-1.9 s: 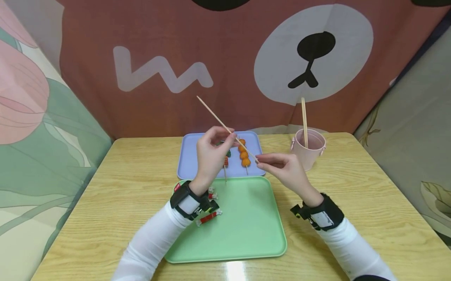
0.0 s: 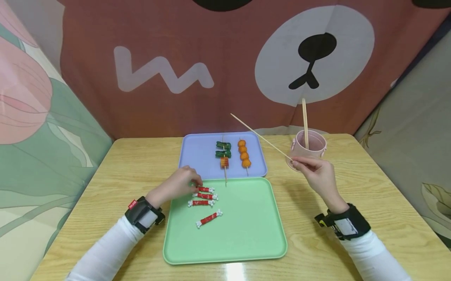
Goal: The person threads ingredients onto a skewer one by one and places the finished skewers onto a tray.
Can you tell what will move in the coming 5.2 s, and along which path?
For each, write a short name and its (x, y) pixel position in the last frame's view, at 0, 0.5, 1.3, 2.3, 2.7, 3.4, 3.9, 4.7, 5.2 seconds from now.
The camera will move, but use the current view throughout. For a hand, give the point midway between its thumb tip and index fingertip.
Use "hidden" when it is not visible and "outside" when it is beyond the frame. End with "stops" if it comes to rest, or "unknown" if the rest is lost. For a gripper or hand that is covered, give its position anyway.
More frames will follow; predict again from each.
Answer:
wooden skewer: (268, 142) (268, 142) (264, 141) (240, 147) stops
red roll with white ends: (203, 189) (202, 191) (203, 172) (196, 125) (196, 120) (201, 124) stops
left hand: (202, 190) (201, 192) (202, 175) (191, 132) (191, 126) (195, 130) stops
right hand: (296, 162) (297, 162) (293, 161) (274, 164) (272, 165) (274, 166) stops

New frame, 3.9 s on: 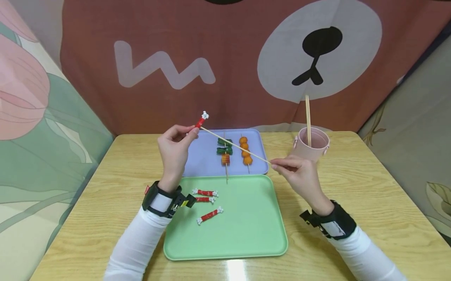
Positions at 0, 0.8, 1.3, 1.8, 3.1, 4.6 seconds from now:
wooden skewer: (241, 148) (241, 148) (241, 148) (241, 150) (236, 149) (231, 147)
red roll with white ends: (199, 123) (199, 124) (199, 125) (199, 126) (213, 132) (236, 147)
left hand: (197, 129) (195, 128) (195, 128) (197, 130) (211, 138) (234, 154)
right hand: (275, 165) (277, 166) (277, 166) (276, 166) (271, 168) (264, 169)

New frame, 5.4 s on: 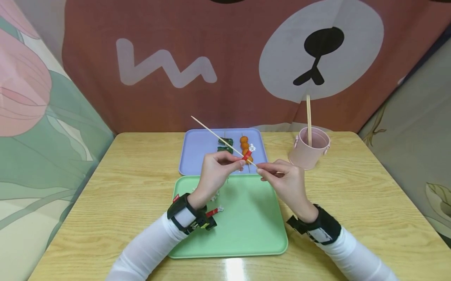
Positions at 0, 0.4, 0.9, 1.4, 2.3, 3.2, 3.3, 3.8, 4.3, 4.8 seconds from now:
wooden skewer: (230, 146) (235, 142) (253, 142) (266, 148) (265, 148) (244, 146) (242, 148) stops
red roll with white ends: (247, 155) (251, 154) (267, 154) (279, 158) (279, 158) (261, 157) stops
red roll with white ends: (207, 192) (207, 192) (207, 192) (207, 192) (210, 186) (196, 138) (194, 135) (195, 121) stops
left hand: (246, 162) (240, 157) (214, 173) (205, 191) (207, 189) (192, 142) (191, 139) (191, 125) stops
right hand: (261, 169) (267, 165) (283, 164) (294, 168) (294, 169) (277, 167) stops

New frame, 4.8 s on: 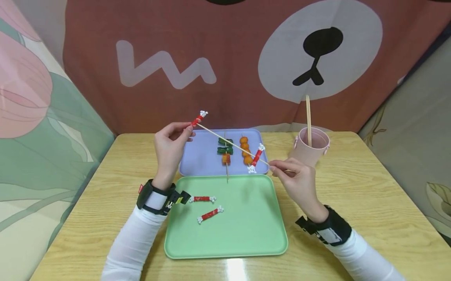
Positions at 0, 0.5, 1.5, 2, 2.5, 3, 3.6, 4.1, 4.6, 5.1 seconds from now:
red roll with white ends: (196, 122) (198, 123) (202, 127) (212, 131) (212, 131) (224, 139) (234, 147) (236, 151) (238, 150) (240, 149)
left hand: (193, 125) (196, 128) (201, 133) (211, 138) (212, 139) (223, 147) (232, 156) (234, 159) (236, 158) (235, 155)
right hand: (274, 167) (273, 168) (277, 165) (274, 166) (274, 166) (271, 167) (266, 170) (266, 170) (263, 174) (266, 171)

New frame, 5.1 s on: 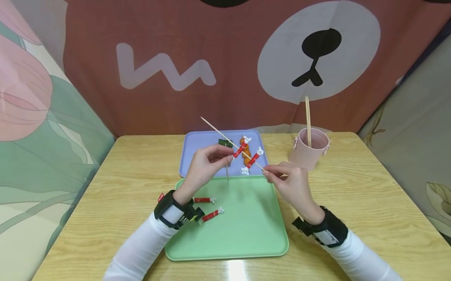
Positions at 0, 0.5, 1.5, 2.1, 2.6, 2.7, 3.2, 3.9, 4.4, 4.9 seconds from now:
wooden skewer: (237, 148) (253, 147) (278, 153) (277, 155) (269, 150) (267, 148) (257, 145) (242, 150) stops
red roll with white ends: (253, 161) (266, 158) (289, 163) (289, 164) (282, 161) (281, 159) (271, 156) (258, 160) stops
red roll with white ends: (240, 150) (253, 148) (277, 153) (276, 154) (269, 151) (268, 149) (257, 147) (244, 152) stops
red roll with white ends: (202, 201) (202, 201) (202, 201) (203, 198) (205, 176) (205, 169) (207, 148) (198, 125) stops
left hand: (235, 156) (208, 170) (200, 203) (200, 201) (202, 179) (202, 173) (203, 152) (196, 129) stops
right hand: (266, 172) (280, 169) (303, 174) (302, 174) (297, 170) (295, 169) (286, 166) (273, 169) stops

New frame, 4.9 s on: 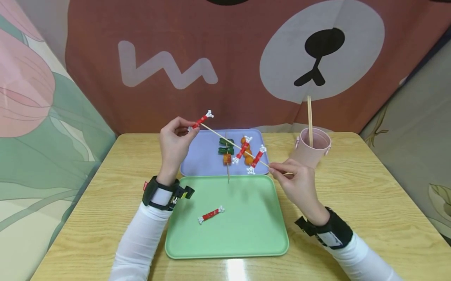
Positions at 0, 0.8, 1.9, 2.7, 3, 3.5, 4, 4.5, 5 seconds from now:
wooden skewer: (241, 149) (244, 151) (241, 149) (241, 149) (240, 147) (240, 150) (251, 145) (270, 144) (278, 144)
red roll with white ends: (257, 159) (260, 161) (257, 161) (255, 160) (253, 160) (251, 163) (263, 158) (283, 156) (290, 155)
red roll with white ends: (242, 151) (245, 152) (243, 150) (241, 150) (240, 149) (239, 151) (251, 145) (270, 145) (278, 144)
red roll with white ends: (199, 122) (203, 123) (223, 133) (234, 141) (234, 140) (233, 141) (243, 136) (263, 137) (271, 136)
left hand: (198, 126) (201, 128) (222, 140) (232, 147) (232, 146) (231, 146) (230, 146) (221, 185) (211, 213)
right hand: (272, 168) (276, 171) (271, 172) (268, 173) (267, 173) (264, 176) (276, 171) (298, 167) (305, 167)

